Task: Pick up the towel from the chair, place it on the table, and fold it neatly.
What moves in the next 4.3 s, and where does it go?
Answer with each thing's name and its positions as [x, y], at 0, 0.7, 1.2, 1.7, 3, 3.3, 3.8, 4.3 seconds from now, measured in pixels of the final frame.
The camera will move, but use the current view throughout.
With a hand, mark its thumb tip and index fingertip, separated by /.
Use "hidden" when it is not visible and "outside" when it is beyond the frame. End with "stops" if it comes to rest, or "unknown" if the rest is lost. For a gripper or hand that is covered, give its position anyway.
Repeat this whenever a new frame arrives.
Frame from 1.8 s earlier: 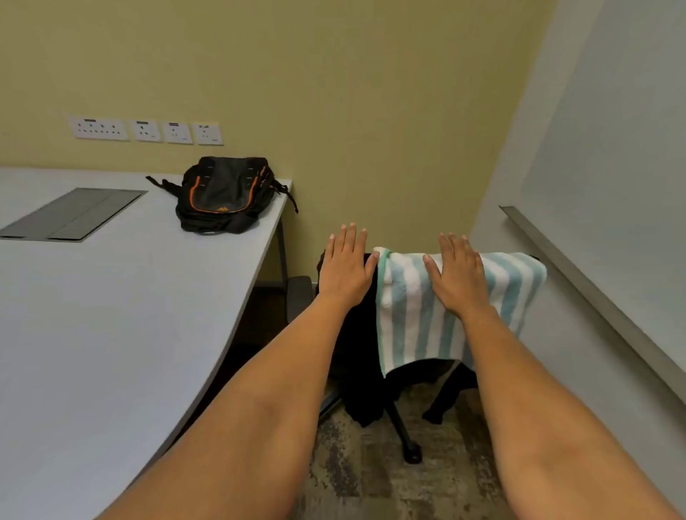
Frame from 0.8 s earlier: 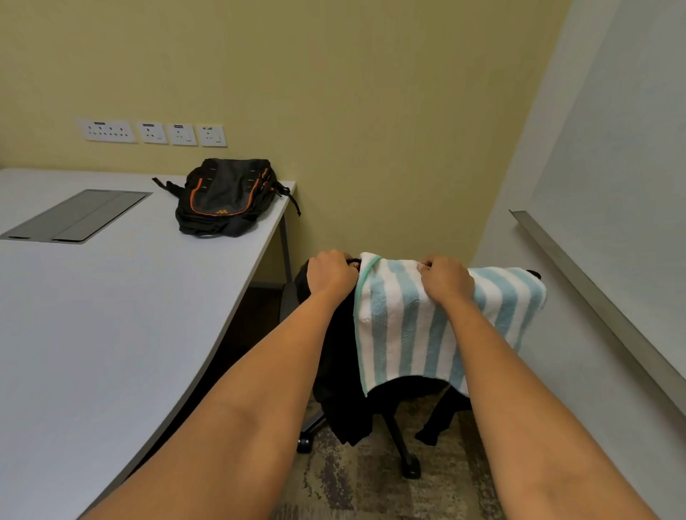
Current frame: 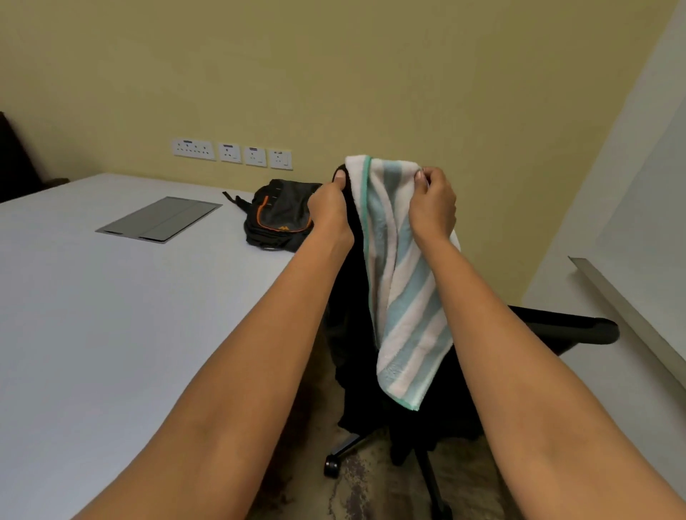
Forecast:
teal and white striped towel: [402, 273] [129, 186] [116, 223] [141, 270] [142, 277] [149, 277] stops
black long-sleeved garment: [356, 332] [127, 244] [118, 279] [175, 331] [174, 328] [198, 314] [199, 300] [191, 309]
left hand: [348, 177]/[356, 189] [83, 96]/[102, 104] [65, 173]/[72, 177] [108, 249]/[98, 239] [130, 284]/[128, 283] [135, 283]/[131, 279] [125, 290]/[123, 284] [123, 279]/[104, 277]
right hand: [425, 172]/[419, 178] [168, 85]/[169, 92] [127, 156]/[131, 161] [154, 244]/[162, 240] [188, 253]/[178, 239] [181, 331]/[203, 304] [212, 286]/[207, 283] [172, 242]/[166, 239]

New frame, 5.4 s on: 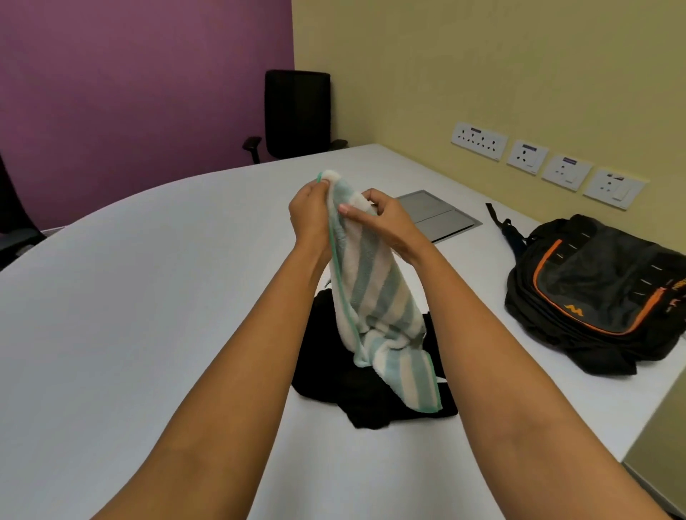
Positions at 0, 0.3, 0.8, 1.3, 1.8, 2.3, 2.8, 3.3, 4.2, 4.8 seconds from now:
teal and white striped towel: [377, 295] [336, 271] [224, 256] [141, 171] [171, 357] [185, 386] [178, 382] [168, 365] [177, 332] [141, 338]
left hand: [326, 188]/[334, 188] [226, 168]/[225, 173] [66, 159]/[76, 148] outside [87, 348]/[95, 372] [120, 336]/[126, 350] [144, 359]/[138, 339] [116, 284]/[118, 299] [140, 238]/[135, 230] [65, 267]/[74, 260]
right hand: [338, 208]/[353, 213] [338, 237]/[353, 237] [284, 178]/[284, 163] [229, 117]/[221, 107] [250, 396]/[253, 386] [226, 340]/[234, 322] [179, 356]/[214, 331] [219, 290]/[238, 282] [238, 246]/[244, 233] [237, 272]/[230, 268]

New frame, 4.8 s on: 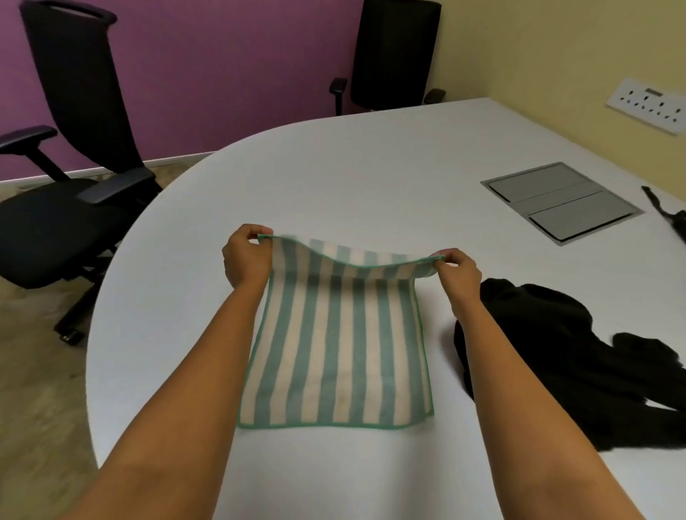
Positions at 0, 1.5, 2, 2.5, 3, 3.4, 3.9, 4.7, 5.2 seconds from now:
teal and white striped towel: [341, 327] [349, 372] [346, 370] [344, 374] [340, 384] [341, 375] [334, 374] [284, 370] [286, 367]
left hand: [261, 238]/[269, 231] [305, 431]/[315, 406] [263, 428]/[269, 408] [243, 393]/[250, 386] [248, 454]/[258, 445] [291, 397]/[282, 365] [294, 405]/[281, 367] [261, 321]/[259, 292] [275, 343]/[272, 316]
right hand: [439, 262]/[431, 256] [431, 421]/[428, 410] [421, 423]/[419, 405] [440, 401]/[435, 394] [442, 466]/[431, 455] [405, 397]/[428, 374] [407, 376]/[413, 364] [292, 357]/[295, 333] [298, 372]/[316, 338]

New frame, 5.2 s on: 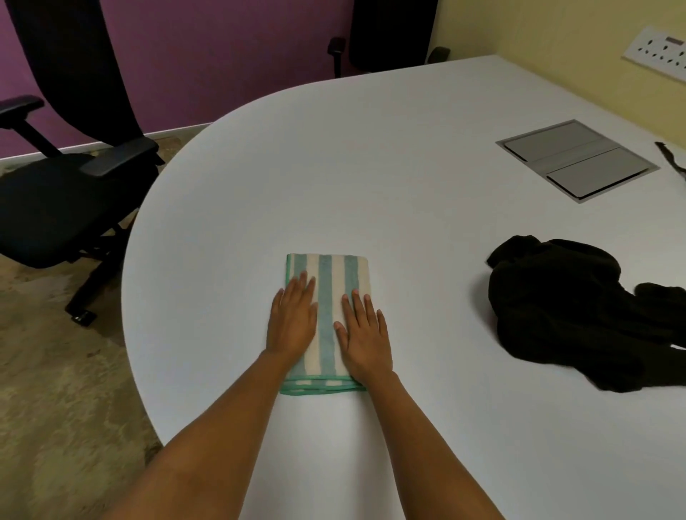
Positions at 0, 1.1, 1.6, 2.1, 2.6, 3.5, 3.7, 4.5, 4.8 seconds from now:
teal and white striped towel: [326, 319] [332, 322] [342, 321] [351, 310] [345, 321] [347, 311] [346, 308] [354, 314] [369, 274]
left hand: [314, 297]/[307, 273] [316, 413]/[325, 378] [336, 337]/[335, 332] [326, 297]/[324, 299] [315, 299]/[305, 302] [314, 286]/[315, 268] [341, 299]/[338, 291] [321, 292]/[302, 283] [338, 249]/[324, 241]
right hand: [341, 322]/[352, 292] [365, 380]/[365, 368] [372, 355]/[375, 336] [384, 298]/[384, 298] [382, 299]/[388, 308] [385, 285]/[388, 271] [358, 298]/[354, 283] [384, 288]/[392, 283] [401, 247]/[410, 245]

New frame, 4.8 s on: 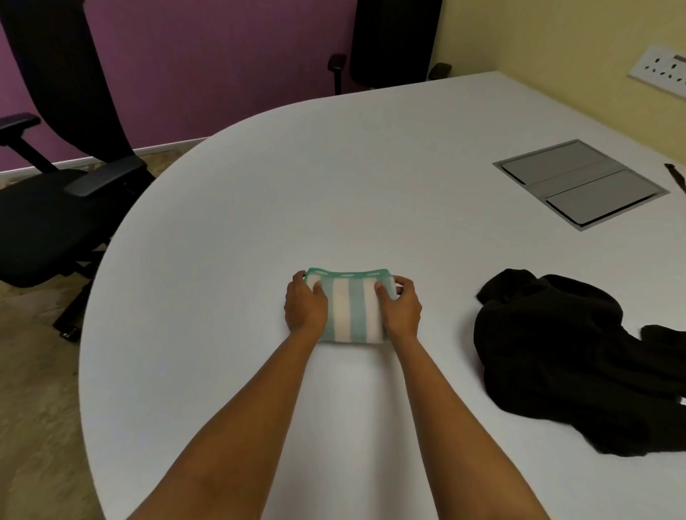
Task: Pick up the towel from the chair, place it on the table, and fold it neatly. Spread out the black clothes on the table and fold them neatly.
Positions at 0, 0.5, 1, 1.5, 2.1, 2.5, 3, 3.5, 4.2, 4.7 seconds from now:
teal and white striped towel: [350, 306] [376, 244] [375, 242] [375, 238] [367, 239] stops
black long-sleeved garment: [573, 362] [573, 362] [573, 362] [573, 362] [573, 362] [573, 362] [578, 366] [579, 370] [570, 379] [582, 425]
left hand: [314, 281]/[301, 271] [346, 216]/[337, 209] [366, 233]/[363, 220] [371, 238]/[364, 225] [486, 271]/[474, 253] [582, 315]/[553, 293] [580, 306]/[551, 280] [581, 275]/[553, 292] [556, 280]/[550, 280] [510, 265]/[495, 265]
right hand: [381, 281]/[391, 277] [407, 221]/[413, 222] [392, 235]/[393, 227] [398, 234]/[406, 222] [557, 276]/[565, 259] outside [634, 344]/[642, 321] [607, 320]/[589, 313] [611, 393]/[594, 367] outside/[583, 486]

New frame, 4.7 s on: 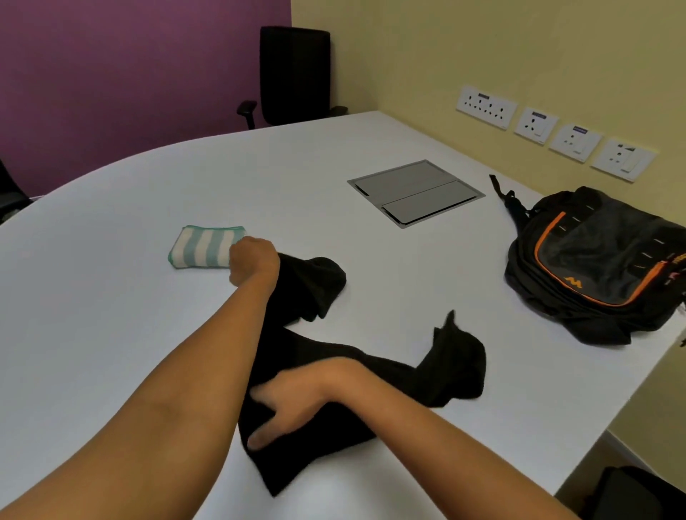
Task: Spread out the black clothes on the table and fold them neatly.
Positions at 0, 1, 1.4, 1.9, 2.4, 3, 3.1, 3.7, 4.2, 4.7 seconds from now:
black long-sleeved garment: [332, 375] [330, 377] [331, 375] [343, 310] [335, 324] [337, 322] [338, 324] [318, 348] [283, 370] [288, 373]
left hand: [253, 246]/[255, 249] [250, 259]/[246, 258] [284, 229]/[279, 227] [251, 218]/[247, 212] [273, 262]/[271, 255] [289, 330]/[270, 321] [318, 311]/[305, 306] [295, 277]/[298, 268] [302, 245]/[310, 247] [312, 311]/[325, 318]
right hand: [249, 439]/[261, 405] [349, 312]/[351, 314] [293, 375]/[300, 367] [410, 179]/[407, 175] [378, 277]/[381, 261] [390, 334]/[393, 341] [370, 329]/[380, 331] [352, 366]/[363, 342] [320, 346]/[319, 330] [347, 341]/[332, 345]

